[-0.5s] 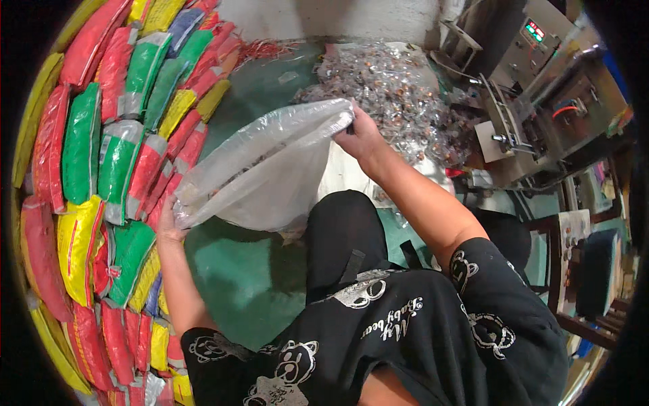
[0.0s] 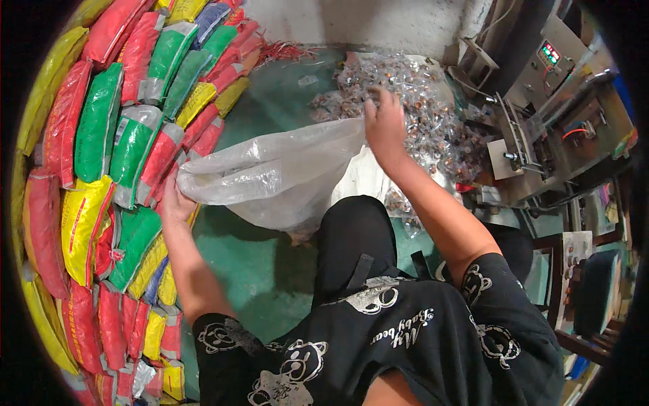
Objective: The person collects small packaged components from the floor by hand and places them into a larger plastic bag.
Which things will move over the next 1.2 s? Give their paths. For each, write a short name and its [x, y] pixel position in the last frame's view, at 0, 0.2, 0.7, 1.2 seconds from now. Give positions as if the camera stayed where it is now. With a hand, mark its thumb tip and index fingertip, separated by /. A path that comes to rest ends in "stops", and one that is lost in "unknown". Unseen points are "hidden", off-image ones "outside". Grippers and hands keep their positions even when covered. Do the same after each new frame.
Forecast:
large translucent plastic bag: [276, 179] [270, 180] [267, 167] [268, 174]
left hand: [174, 168]/[189, 162] [179, 167]/[165, 155] [242, 101]/[234, 105] [266, 91]/[269, 78]
right hand: [364, 105]/[368, 100] [279, 171]/[277, 156] [269, 225]/[267, 223] [304, 190]/[296, 187]

